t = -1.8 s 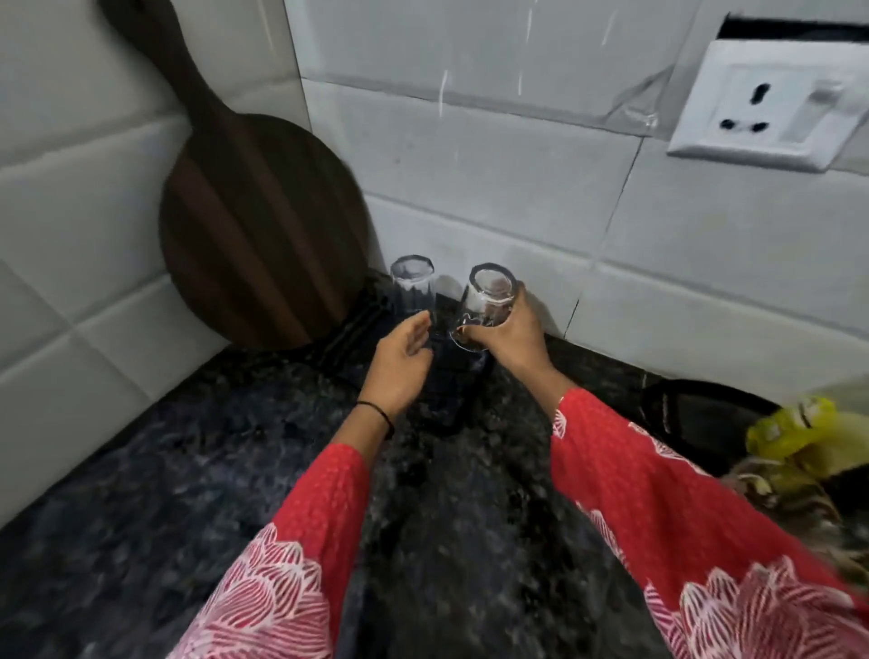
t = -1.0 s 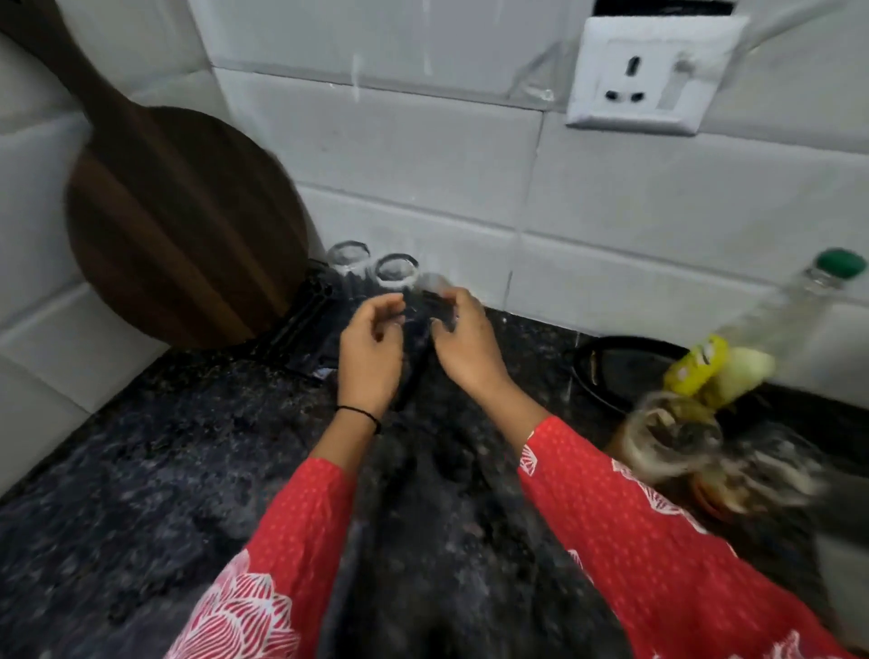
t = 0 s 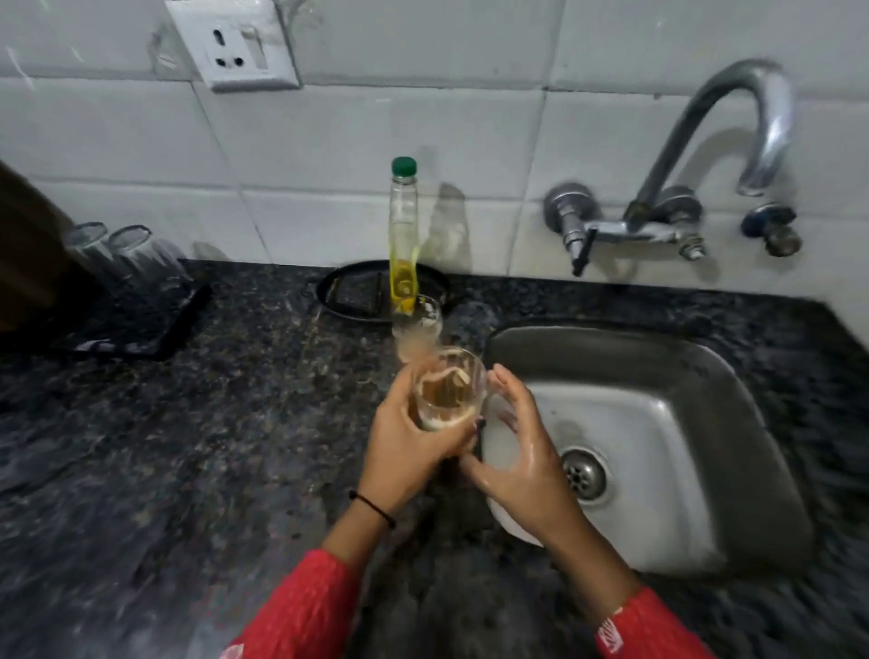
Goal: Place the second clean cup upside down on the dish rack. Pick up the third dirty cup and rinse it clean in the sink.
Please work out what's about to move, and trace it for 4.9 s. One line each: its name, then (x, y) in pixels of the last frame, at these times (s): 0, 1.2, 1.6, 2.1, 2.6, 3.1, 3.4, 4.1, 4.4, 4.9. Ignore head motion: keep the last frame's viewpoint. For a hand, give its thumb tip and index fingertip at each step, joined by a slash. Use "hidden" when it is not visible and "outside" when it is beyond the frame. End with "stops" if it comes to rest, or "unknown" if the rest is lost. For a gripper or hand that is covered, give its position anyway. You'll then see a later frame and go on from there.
clear drinking glass: (447, 391) (653, 380) (630, 388) (611, 407) (594, 417) (611, 375) (618, 375) (607, 394) (602, 380) (605, 374)
left hand: (479, 421)/(450, 363) (565, 272)/(574, 296) (616, 382)/(646, 396) (596, 377)/(613, 398) (568, 382)/(601, 408) (582, 352)/(626, 373) (593, 358)/(627, 370) (589, 368)/(592, 373) (579, 361)/(602, 377) (575, 356)/(608, 375)
right hand: (458, 452)/(490, 373) (617, 391)/(674, 336) (640, 375)/(643, 350) (606, 402)/(594, 400) (590, 430)/(575, 425) (602, 384)/(587, 384) (601, 375)/(584, 373) (578, 391)/(569, 377) (588, 388)/(574, 386) (594, 379)/(582, 375)

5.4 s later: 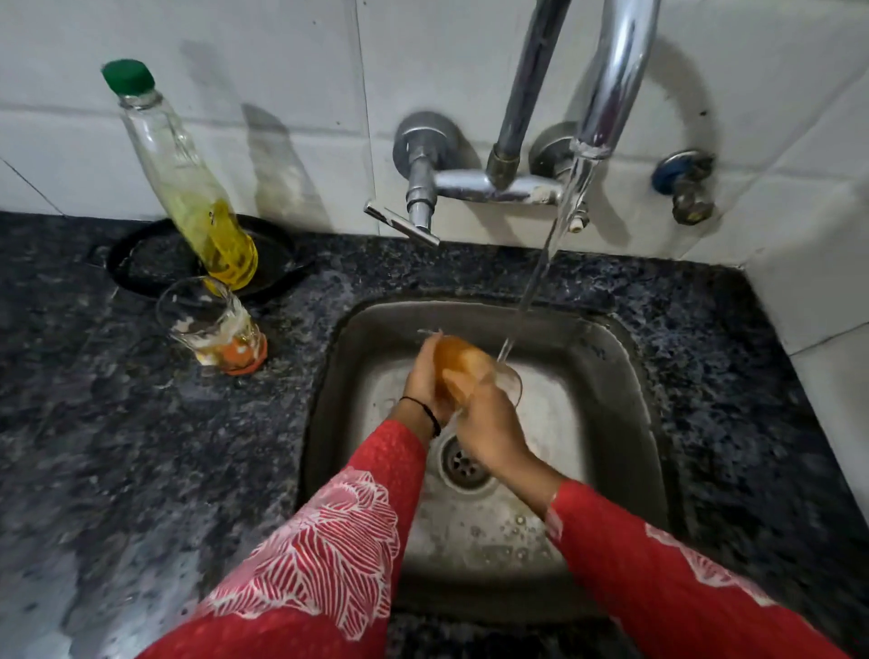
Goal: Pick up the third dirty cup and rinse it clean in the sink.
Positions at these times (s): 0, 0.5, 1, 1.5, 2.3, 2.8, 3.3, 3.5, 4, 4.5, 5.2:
clear drinking glass: (475, 372) (471, 365) (475, 367) (467, 379) (477, 414) (479, 374) (478, 391) (488, 384) (488, 391) (487, 387) (496, 376)
left hand: (447, 333)/(473, 359) (442, 341)/(490, 363) (448, 327)/(487, 364) (461, 359)/(481, 384) (504, 380)/(510, 398) (494, 365)/(516, 353) (510, 381)/(517, 373) (520, 411)/(484, 340) (513, 385)/(511, 355) (519, 403)/(502, 371) (528, 399)/(521, 350)
right hand: (457, 393)/(428, 373) (447, 378)/(446, 394) (458, 385)/(441, 382) (447, 385)/(441, 388) (518, 356)/(500, 361) (499, 319)/(495, 325) (482, 319)/(488, 340) (480, 332)/(489, 356) (502, 320)/(507, 345) (492, 322)/(496, 354) (500, 320)/(499, 335)

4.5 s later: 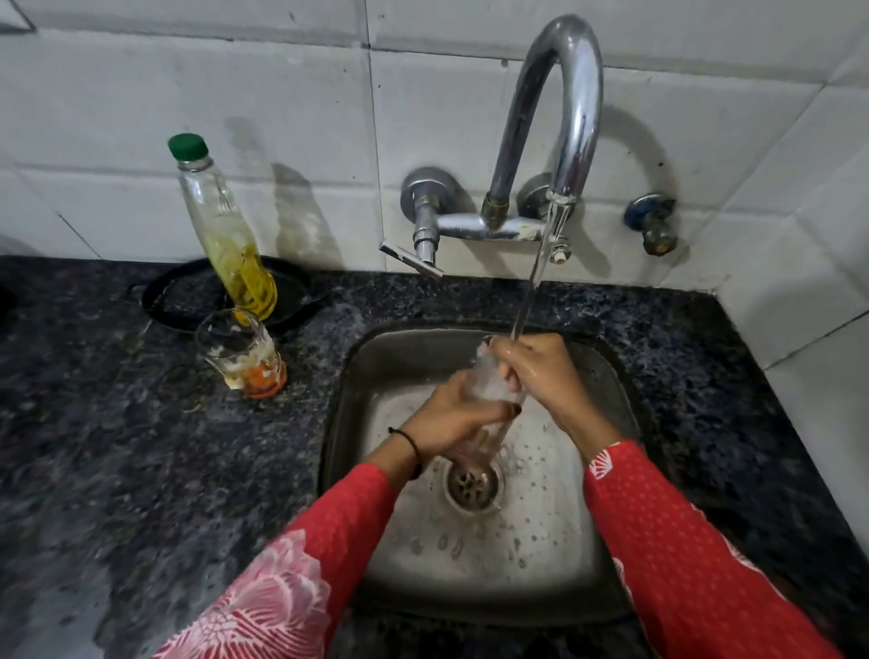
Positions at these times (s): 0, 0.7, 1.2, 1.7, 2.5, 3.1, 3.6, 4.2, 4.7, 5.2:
clear drinking glass: (489, 401) (496, 389) (495, 373) (511, 387) (490, 374) (498, 346) (474, 477) (451, 476) (252, 372) outside
metal tap lever handle: (410, 261) (410, 261) (410, 261) (410, 261) (410, 261) (426, 240) (418, 260) stops
left hand: (518, 413)/(502, 387) (526, 409)/(517, 367) (504, 422)/(497, 376) (513, 345)/(523, 334) (493, 433)/(492, 367) (430, 232)/(428, 242) (450, 426)/(466, 420) (469, 552)/(450, 472) (240, 425)/(217, 369) outside
right hand: (491, 342)/(496, 370) (498, 339)/(498, 353) (496, 392)/(497, 392) (535, 395)/(509, 390) (469, 346)/(495, 328) (477, 320)/(524, 289) (462, 403)/(466, 406) (478, 444)/(434, 480) (260, 424)/(255, 343) outside

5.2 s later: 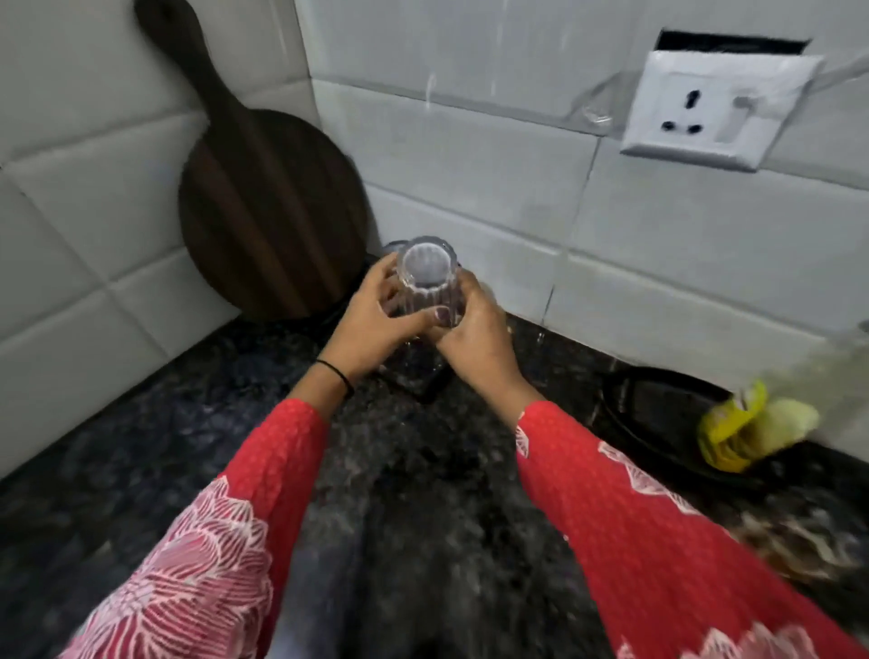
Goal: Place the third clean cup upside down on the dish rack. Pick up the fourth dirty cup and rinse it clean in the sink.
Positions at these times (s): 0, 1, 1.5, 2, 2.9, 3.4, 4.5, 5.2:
clear drinking glass: (429, 283) (375, 302) (375, 302) (375, 302) hidden hidden hidden hidden
clear drinking glass: (794, 541) (794, 541) (794, 541) outside outside outside outside outside
left hand: (440, 319)/(410, 264) (382, 328)/(383, 308) (829, 570)/(767, 470) outside outside outside outside outside
right hand: (415, 323)/(438, 282) (419, 328)/(429, 307) outside outside outside outside outside outside

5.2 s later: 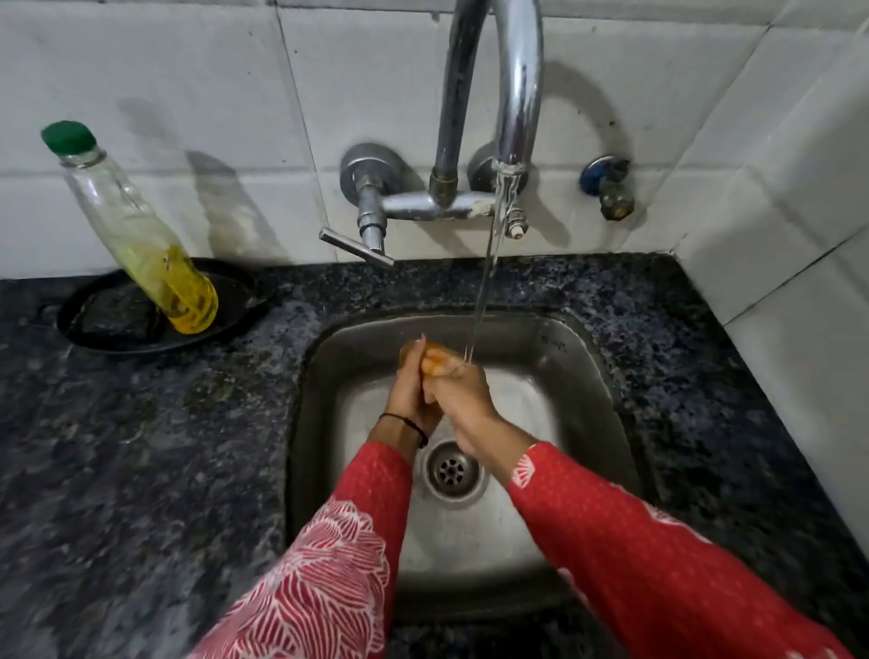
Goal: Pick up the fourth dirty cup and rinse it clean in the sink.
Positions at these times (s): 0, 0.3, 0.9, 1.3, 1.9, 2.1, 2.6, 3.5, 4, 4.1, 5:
clear drinking glass: (443, 365) (446, 380) (455, 369) (449, 387) (451, 375) (452, 373) (489, 374) (462, 378) (462, 352) (462, 366) (464, 366)
left hand: (428, 337)/(446, 354) (435, 332)/(461, 367) (426, 334)/(472, 365) (430, 337)/(472, 381) (420, 351)/(473, 370) (421, 346)/(452, 360) (478, 315)/(500, 332) (491, 384)/(482, 367) (489, 377)/(461, 328) (490, 370)/(471, 334) (486, 361)/(503, 355)
right hand: (430, 385)/(408, 369) (445, 385)/(432, 394) (435, 369)/(421, 372) (448, 408)/(436, 400) (443, 386)/(433, 379) (467, 360)/(452, 369) (530, 361)/(516, 375) (450, 330)/(459, 347) (451, 324)/(454, 341) (458, 317)/(452, 326) (473, 304)/(468, 312)

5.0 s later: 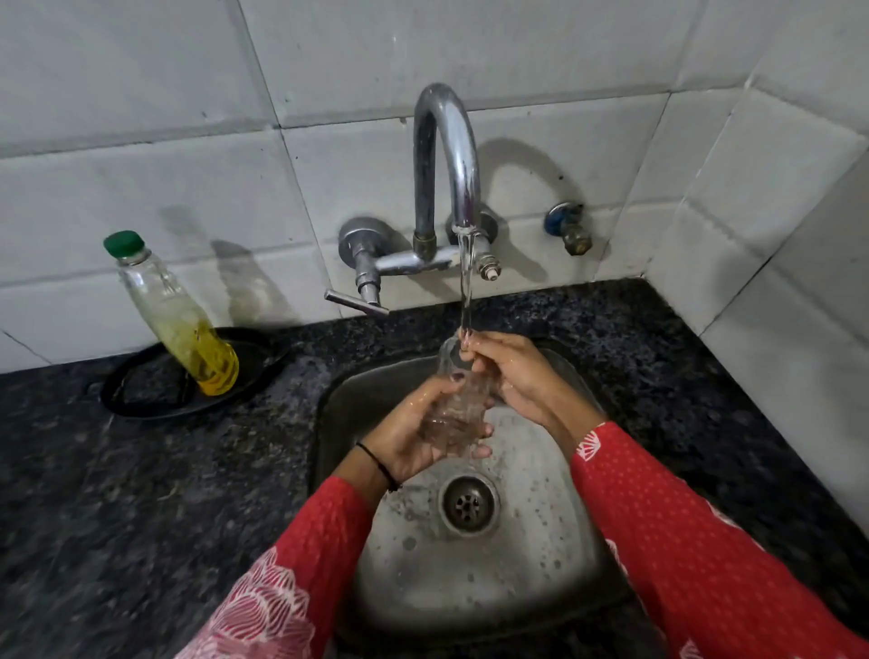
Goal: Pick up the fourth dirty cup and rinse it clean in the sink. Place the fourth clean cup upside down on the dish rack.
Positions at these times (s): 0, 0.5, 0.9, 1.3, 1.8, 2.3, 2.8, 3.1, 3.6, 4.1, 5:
clear drinking glass: (458, 394) (452, 398) (456, 415) (456, 399) (461, 371) (449, 380) (461, 368) (452, 362) (453, 409) (469, 547) outside
left hand: (475, 387)/(490, 380) (471, 382)/(478, 379) (484, 418)/(473, 385) (483, 396)/(466, 376) (475, 412)/(444, 349) (427, 360)/(400, 329) (376, 335)/(356, 320) (369, 305)/(378, 304) (423, 323)/(420, 284) (423, 509)/(440, 505) outside
right hand: (460, 339)/(456, 347) (450, 350)/(445, 357) (445, 361)/(448, 385) (459, 343)/(457, 364) (434, 380)/(469, 325) (474, 359)/(452, 361) (433, 378)/(465, 332) (424, 360)/(453, 317) (430, 391)/(459, 347) (441, 478)/(416, 531) outside

